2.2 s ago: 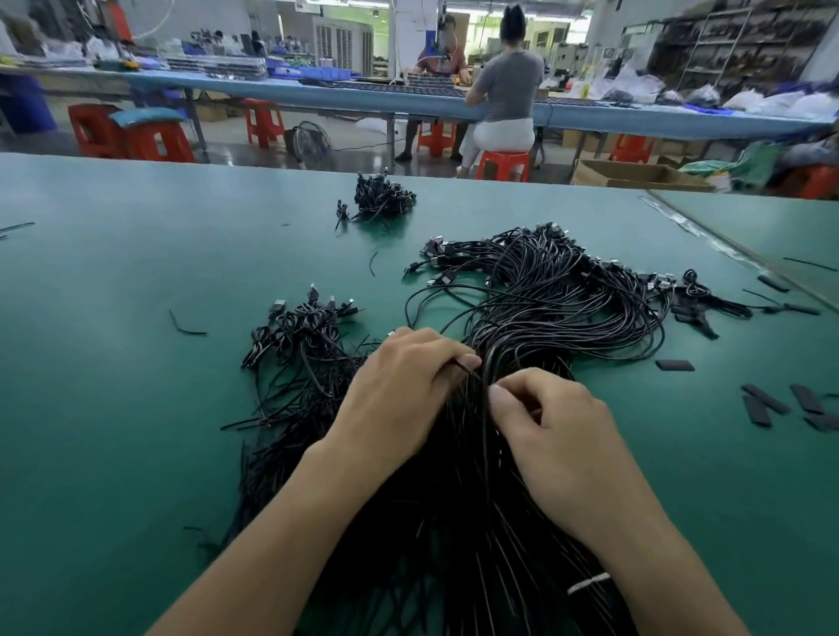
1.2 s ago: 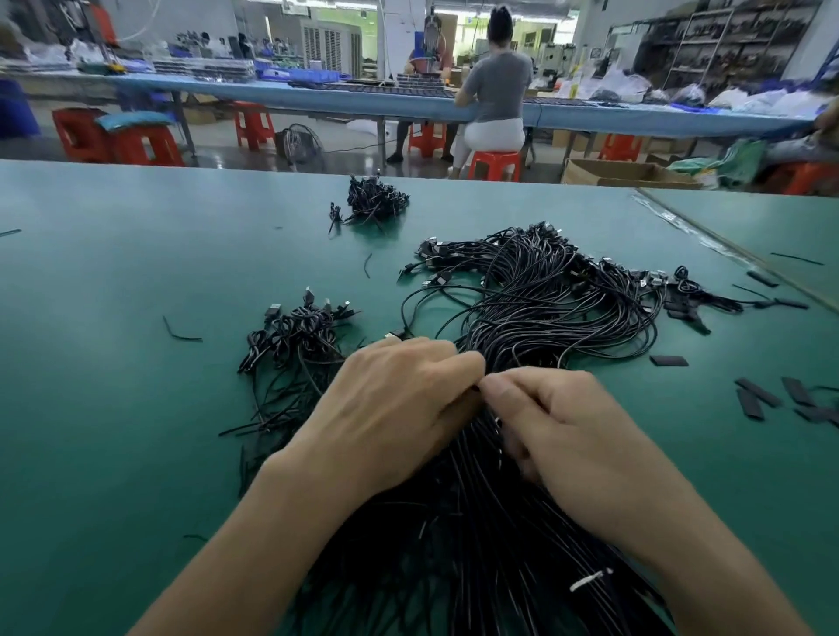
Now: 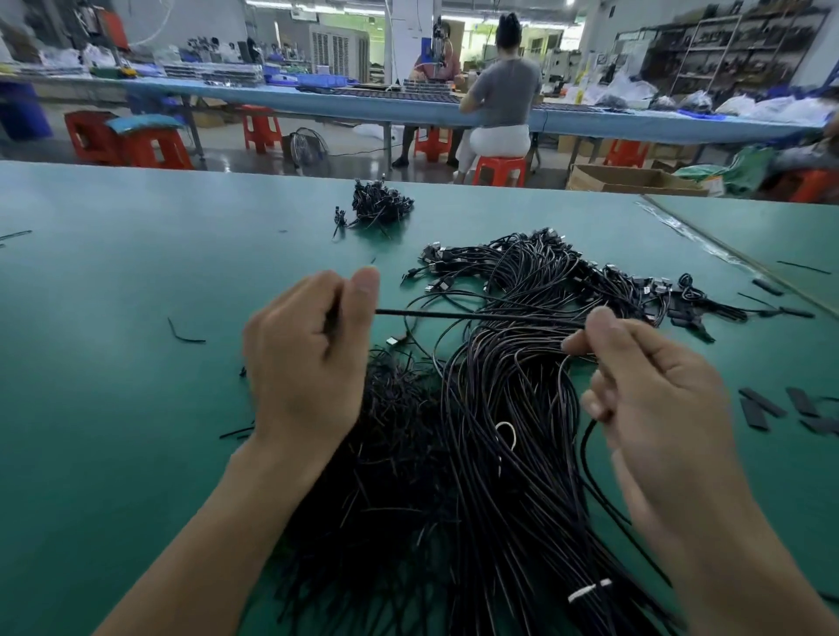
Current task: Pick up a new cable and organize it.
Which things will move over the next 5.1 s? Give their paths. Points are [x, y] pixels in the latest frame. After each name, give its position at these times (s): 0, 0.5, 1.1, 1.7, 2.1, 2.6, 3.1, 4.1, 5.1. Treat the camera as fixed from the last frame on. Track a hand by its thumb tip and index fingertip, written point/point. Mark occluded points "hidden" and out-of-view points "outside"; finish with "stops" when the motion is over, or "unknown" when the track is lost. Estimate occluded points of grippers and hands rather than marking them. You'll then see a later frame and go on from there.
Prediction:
black USB cable: [485, 317] [512, 281] [535, 250] [427, 415] [491, 416] [436, 386] [449, 422] [455, 419] [502, 388]
left hand: [372, 268]/[356, 345] [430, 296]/[415, 335] [435, 280]/[406, 368] [426, 295]/[465, 296] [502, 350]/[490, 449] [428, 281]/[505, 300] [495, 358]/[492, 462] [503, 350]/[500, 452] [576, 387]/[552, 422]
right hand: [597, 307]/[563, 345] [584, 330]/[545, 356] [607, 306]/[574, 332] [428, 435]/[417, 461] [474, 388]/[492, 391] [457, 402]/[471, 444] [473, 380]/[501, 395] [475, 399]/[484, 399] [513, 355]/[526, 353]

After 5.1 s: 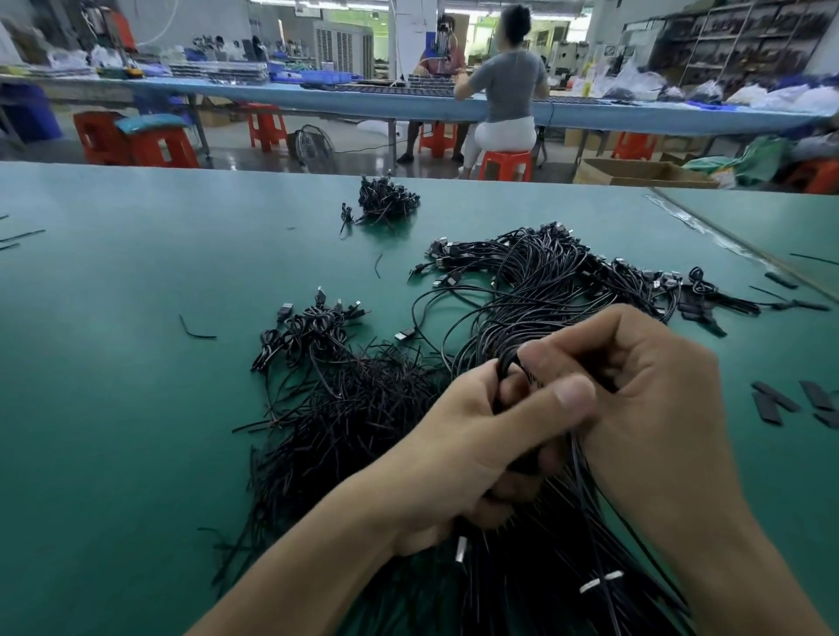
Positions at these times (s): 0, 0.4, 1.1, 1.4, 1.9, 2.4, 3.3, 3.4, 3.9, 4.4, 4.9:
black USB cable: [514, 380] [491, 390] [419, 321] [422, 331] [427, 329] [497, 382] [470, 379] [466, 396] [487, 436] [480, 431] [469, 375]
black twist tie: hidden hidden hidden hidden hidden [504, 360] [464, 387] [472, 387] [469, 386] stops
left hand: [589, 378]/[564, 414] [534, 401]/[471, 436] [410, 279]/[383, 363] [407, 284]/[383, 365] [417, 281]/[392, 375] [483, 340]/[486, 419] [472, 321]/[459, 427] [485, 320]/[475, 436] [520, 484]/[505, 464] [507, 460]/[507, 448] [490, 410]/[473, 398]
right hand: [525, 347]/[538, 345] [501, 363]/[517, 361] [388, 466]/[403, 451] [402, 460]/[398, 456] [427, 419]/[425, 429] [509, 335]/[520, 338] [482, 394]/[477, 405] [481, 403]/[473, 401] [493, 444]/[462, 407] [467, 419]/[456, 406] [482, 367]/[481, 379]

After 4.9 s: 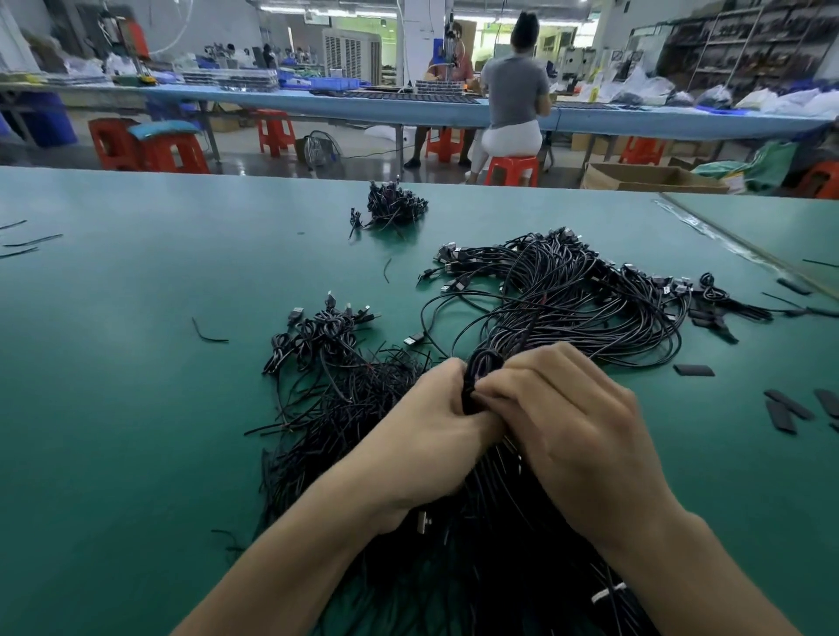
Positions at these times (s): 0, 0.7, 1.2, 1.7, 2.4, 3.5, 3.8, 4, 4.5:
black USB cable: [480, 380] [494, 378] [487, 372] [491, 379] [493, 386] [487, 401] [496, 375] [510, 386] [532, 423]
black twist tie: [475, 392] [504, 390] [500, 380] [507, 384] [505, 394] [502, 384] [505, 390] [514, 399] [457, 359]
left hand: [501, 416]/[484, 404] [505, 393]/[506, 396] [500, 388]/[507, 387] [503, 391]/[510, 389] [502, 401]/[508, 396] [502, 395]/[502, 408] [502, 396]/[516, 374] [509, 403]/[527, 382] [502, 410]/[548, 395]
right hand: [494, 373]/[492, 385] [515, 370]/[509, 379] [503, 378]/[501, 403] [504, 389]/[502, 383] [500, 399]/[496, 421] [509, 390]/[498, 391] [502, 393]/[490, 403] [508, 403]/[510, 425] [528, 423]/[518, 437]

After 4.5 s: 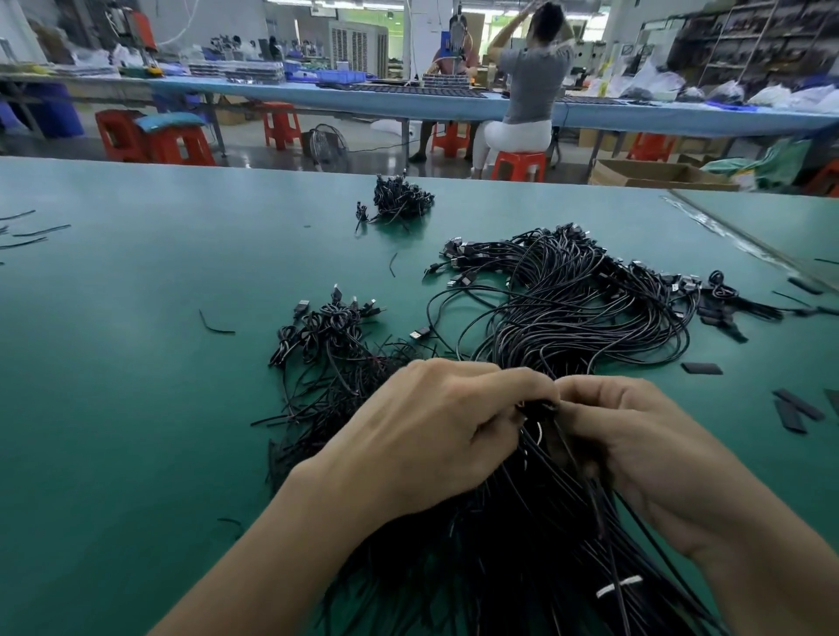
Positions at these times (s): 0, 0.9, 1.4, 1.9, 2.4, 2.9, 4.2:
black USB cable: [540, 417] [373, 295] [355, 309] hidden hidden hidden hidden
black twist tie: [465, 353] [391, 301] hidden hidden hidden hidden hidden
left hand: [510, 404]/[557, 389] [376, 300]/[375, 293] [366, 314]/[350, 285] [509, 329]/[498, 356] [498, 317]/[479, 346] [461, 334]/[451, 273] [492, 352]/[499, 343]
right hand: [536, 417]/[526, 431] [548, 415]/[556, 411] [520, 423]/[519, 415] [500, 430]/[507, 435] [533, 376]/[534, 420] [489, 385]/[510, 392] [542, 359]/[539, 373]

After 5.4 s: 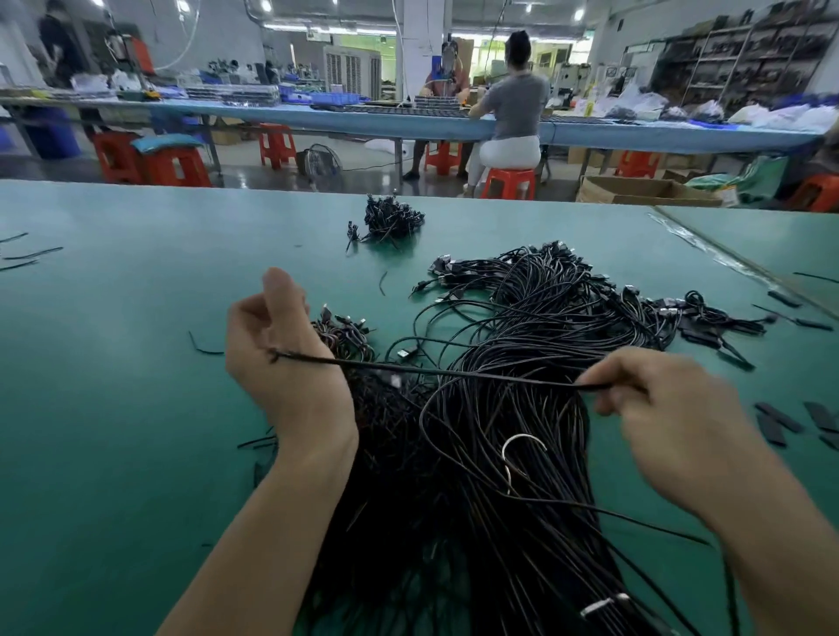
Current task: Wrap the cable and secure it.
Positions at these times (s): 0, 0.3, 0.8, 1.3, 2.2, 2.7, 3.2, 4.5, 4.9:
black USB cable: [459, 375] [454, 357] [520, 355] [431, 419] [424, 421] [464, 403] [420, 379] [468, 428] [497, 423]
left hand: [261, 274]/[293, 303] [386, 277]/[374, 349] [537, 365]/[464, 411] [416, 292]/[469, 302] [465, 295]/[482, 341] [470, 341]/[506, 393] [424, 290]/[462, 313] [495, 377]/[504, 438] [498, 329]/[524, 424]
right hand: [616, 388]/[573, 394] [529, 405]/[484, 375] [556, 324]/[539, 338] [450, 431]/[460, 462] [478, 366]/[474, 401] [487, 381]/[482, 402] [459, 422]/[469, 458] [482, 393]/[499, 394] [503, 352]/[516, 361]

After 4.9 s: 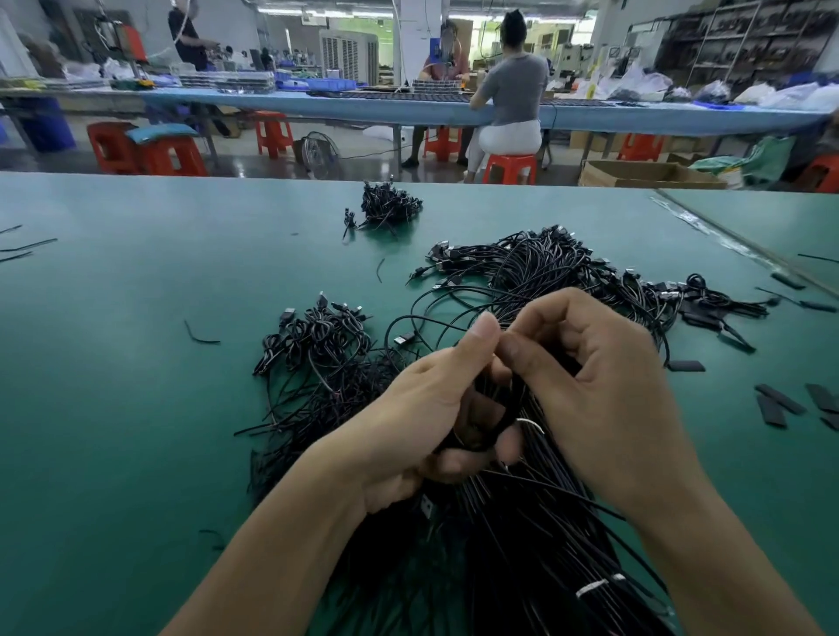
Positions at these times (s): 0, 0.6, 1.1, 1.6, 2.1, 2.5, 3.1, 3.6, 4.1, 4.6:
black USB cable: [490, 407] [408, 340] [413, 330] [418, 327] [474, 342] [440, 336] [482, 398] [473, 414] [471, 378] [490, 318]
black twist tie: hidden hidden hidden [448, 386] [438, 372] [430, 360] [465, 396] [461, 391] [469, 373] [498, 333]
left hand: [491, 311]/[519, 408] [386, 282]/[396, 387] [405, 284]/[375, 369] [398, 283]/[384, 359] [461, 291]/[472, 373] [421, 284]/[427, 361] [536, 497]/[491, 467] [509, 438]/[473, 445] [497, 421]/[483, 399] [496, 338]/[504, 340]
right hand: [497, 335]/[510, 343] [439, 455]/[442, 437] [442, 467]/[420, 462] [449, 372]/[447, 375] [482, 331]/[474, 324] [435, 366]/[423, 365] [468, 407]/[465, 383] [458, 405]/[459, 402] [475, 370]/[479, 381] [505, 328]/[499, 338]

